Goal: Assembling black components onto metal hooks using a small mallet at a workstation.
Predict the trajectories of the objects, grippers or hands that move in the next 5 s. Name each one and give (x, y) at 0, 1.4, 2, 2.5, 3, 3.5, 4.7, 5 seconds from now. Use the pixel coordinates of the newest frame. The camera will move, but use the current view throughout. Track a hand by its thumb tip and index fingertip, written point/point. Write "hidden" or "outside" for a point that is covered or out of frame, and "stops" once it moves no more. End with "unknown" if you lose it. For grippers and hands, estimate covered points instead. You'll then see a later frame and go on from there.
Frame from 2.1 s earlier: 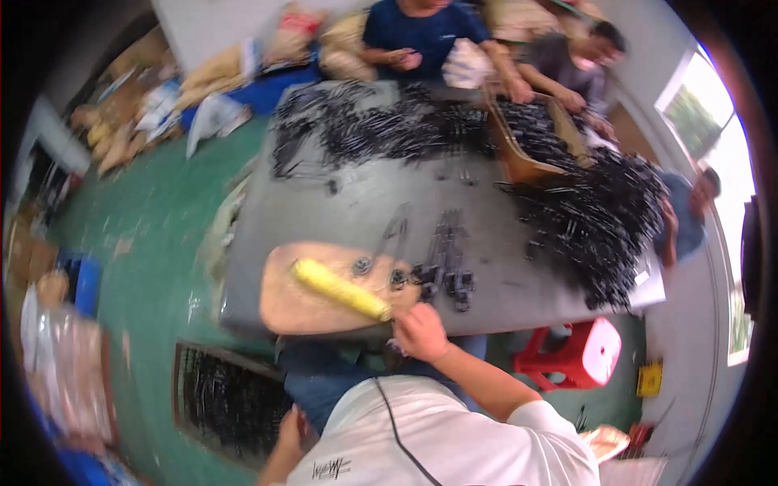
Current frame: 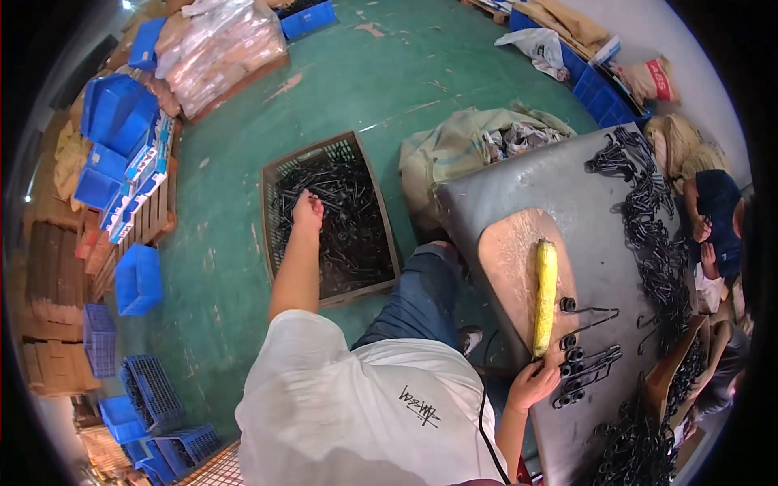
yellow tape-wrapped mallet: (545, 298) (537, 293) (528, 355) (606, 357) (623, 378) (580, 334) (592, 377) (592, 377)
black double wire hook with rollers: (587, 320) (598, 283) (608, 274) (572, 284) (580, 297) (578, 293) (623, 284) (623, 284)
black double wire hook with rollers: (586, 363) (586, 363) (586, 363) (586, 363) (586, 363) (586, 363) (603, 379) (600, 336)
left hand: (307, 190)/(311, 193) (626, 271)/(629, 256) (633, 230)/(631, 238) (598, 270)/(589, 260) (593, 296)/(586, 283) (591, 293)/(582, 280) (595, 318)/(612, 290) (612, 329)/(614, 321)
right hand: (540, 364)/(549, 354) (568, 359)/(584, 351) (507, 375)/(503, 365) (556, 372)/(594, 368) (579, 389)/(614, 384) (541, 354)/(570, 332) (599, 384)/(616, 396) (565, 355)/(608, 356)

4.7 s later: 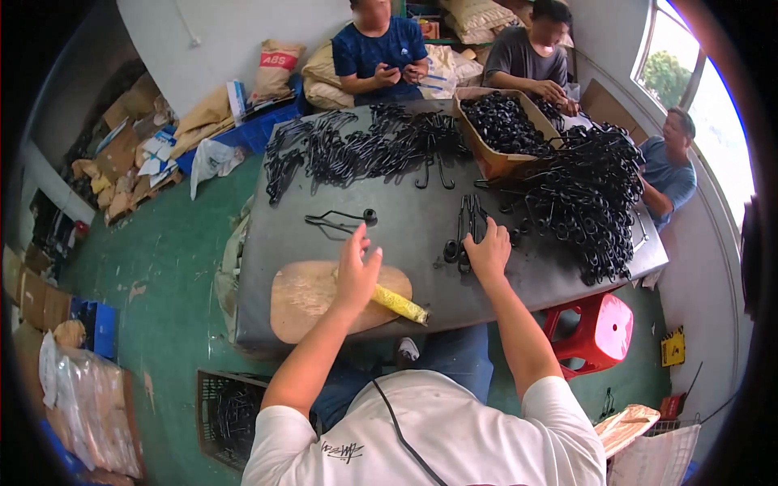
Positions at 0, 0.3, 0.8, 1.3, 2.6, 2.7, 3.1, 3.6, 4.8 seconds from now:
yellow tape-wrapped mallet: (387, 296) (387, 296) (374, 288) (400, 267) (373, 280) (375, 284) (391, 290) (391, 290) (381, 282)
black double wire hook with rollers: (464, 233) (383, 255) (301, 272) (334, 275) (307, 286) (300, 264) (350, 227) stops
black double wire hook with rollers: (483, 231) (483, 231) (483, 231) (483, 231) (483, 231) (483, 231) (483, 231) (472, 228) (304, 281)
left hand: (377, 250)/(360, 225) (377, 242)/(381, 232) (279, 246)/(292, 240) (328, 254)/(325, 260) (288, 256)/(291, 254) (263, 237)/(270, 228) (304, 231)/(297, 227) (383, 255)/(377, 239) (298, 246)/(308, 243)
right hand: (468, 238)/(488, 218) (398, 290)/(405, 249) (390, 312)/(390, 294) (409, 308)/(425, 259) (406, 304)/(390, 278) (406, 297)/(397, 273) (463, 253)/(469, 236) (462, 234)/(484, 217) (401, 305)/(403, 286)

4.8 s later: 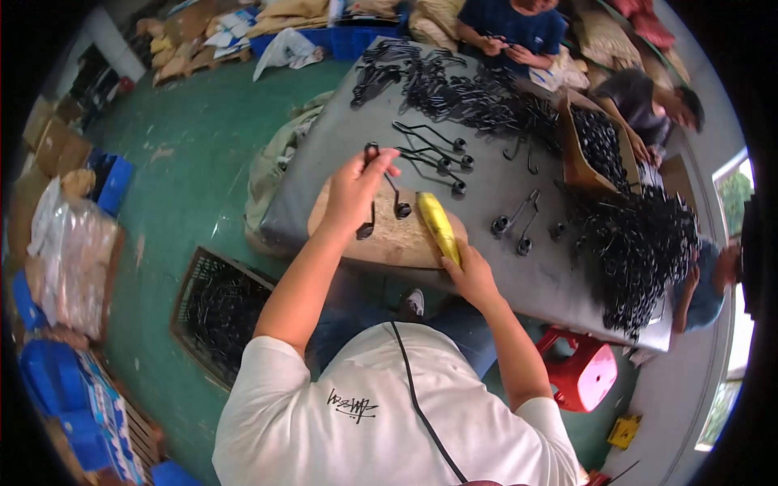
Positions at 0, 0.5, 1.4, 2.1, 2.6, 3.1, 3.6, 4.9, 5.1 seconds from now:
yellow tape-wrapped mallet: (439, 231) (482, 212) (449, 245) (465, 241) (465, 241) (459, 231) (514, 235) (506, 227) (510, 234)
black double wire hook with rollers: (383, 194) (389, 213) (426, 206) (429, 154) (442, 154) stops
black double wire hook with rollers: (518, 225) (518, 225) (518, 225) (518, 225) (514, 208) (418, 218) (429, 223) (431, 194) (440, 148)
left hand: (387, 157)/(396, 159) (404, 186)/(397, 187) (444, 216)/(428, 212) (407, 109)/(401, 105) (455, 199)/(441, 169) (427, 182)/(435, 182) (440, 203)/(427, 205) (422, 167)/(430, 162) (419, 131)/(426, 124)
right hand: (447, 262)/(455, 244) (461, 264)/(490, 223) (457, 280)/(474, 239) (505, 253)/(508, 238) (512, 233)/(517, 223) (463, 261)/(479, 235) (498, 274)/(528, 242) (508, 257)/(523, 232) (521, 253)/(536, 237)

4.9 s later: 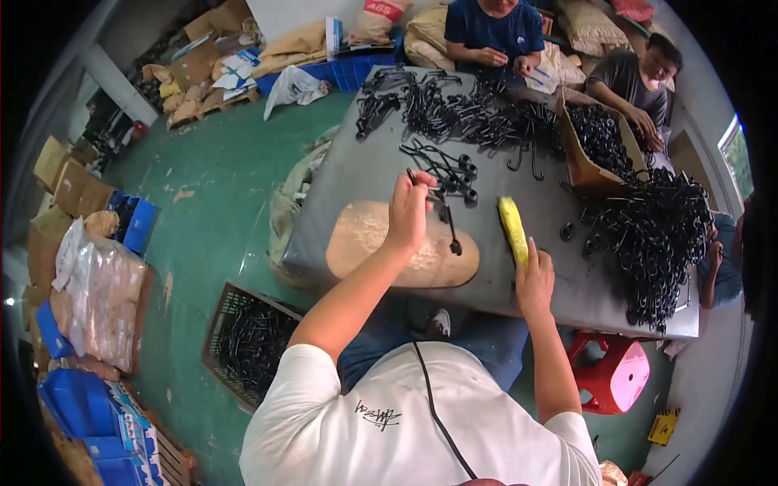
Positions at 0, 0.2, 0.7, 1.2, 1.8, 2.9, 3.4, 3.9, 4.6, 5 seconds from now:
black double wire hook with rollers: (441, 159) (441, 159) (451, 161) (453, 169) (350, 175) hidden hidden hidden hidden hidden
black double wire hook with rollers: (446, 181) (446, 181) (441, 181) (436, 184) (345, 185) hidden hidden hidden hidden hidden
black double wire hook with rollers: (442, 171) (442, 171) (452, 169) (458, 174) (352, 179) hidden hidden hidden hidden hidden
black double wire hook with rollers: (435, 213) (443, 167) (447, 167) (449, 175) (348, 178) hidden hidden hidden hidden hidden
black double wire hook with rollers: hidden hidden hidden hidden hidden hidden (598, 233) (592, 219) (592, 202) (596, 196)
left hand: (424, 188)/(431, 183) (419, 153)/(426, 146) (426, 175)/(419, 147) (421, 197)/(437, 164) (344, 211)/(326, 187) (278, 276)/(264, 271) (406, 245)/(404, 224) (407, 247)/(407, 231) stops
right hand: (522, 264)/(533, 237) (536, 258)/(548, 241) (533, 257)/(547, 240) (527, 257)/(542, 242) (535, 257)/(544, 241) (557, 254)/(562, 242) (558, 260)/(559, 253) (588, 218)/(599, 206) (588, 220)/(591, 218) (589, 199)/(595, 203)

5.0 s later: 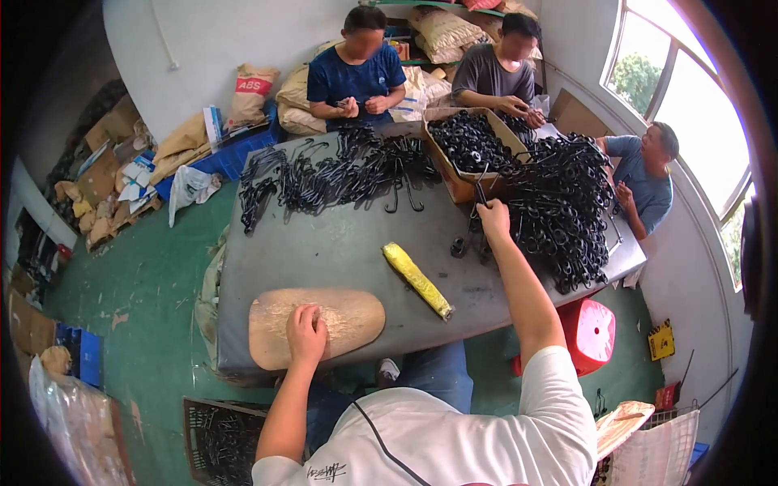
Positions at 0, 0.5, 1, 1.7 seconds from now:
black double wire hook with rollers: (480, 200) (470, 197) (437, 179) (434, 219)
right hand: (476, 205)/(484, 206) (472, 199)/(474, 200) (441, 181)/(442, 184) (441, 215)/(444, 210)

